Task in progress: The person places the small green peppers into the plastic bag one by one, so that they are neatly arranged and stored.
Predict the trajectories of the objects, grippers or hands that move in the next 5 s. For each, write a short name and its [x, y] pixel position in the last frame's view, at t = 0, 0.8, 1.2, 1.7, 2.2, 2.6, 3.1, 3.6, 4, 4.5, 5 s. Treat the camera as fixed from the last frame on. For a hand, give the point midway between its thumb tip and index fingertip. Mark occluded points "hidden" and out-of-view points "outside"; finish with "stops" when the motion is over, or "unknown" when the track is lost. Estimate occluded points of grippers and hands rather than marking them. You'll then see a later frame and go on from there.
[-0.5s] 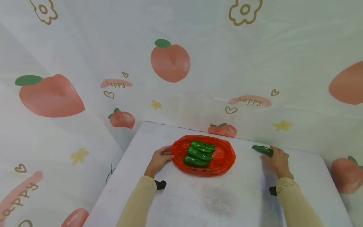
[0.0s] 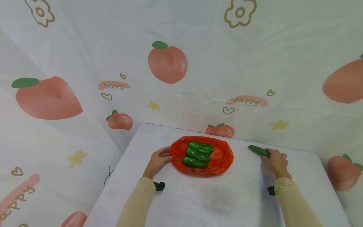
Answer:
small green pepper: [260, 151] [258, 146] [254, 143] [251, 142] [241, 141] [232, 140] [221, 140] [212, 144] [204, 146] [199, 147] [196, 147]
right hand: [265, 154] [261, 149] [258, 146] [254, 145] [243, 144] [234, 142] [222, 144] [214, 146] [206, 148] [200, 150] [197, 151]

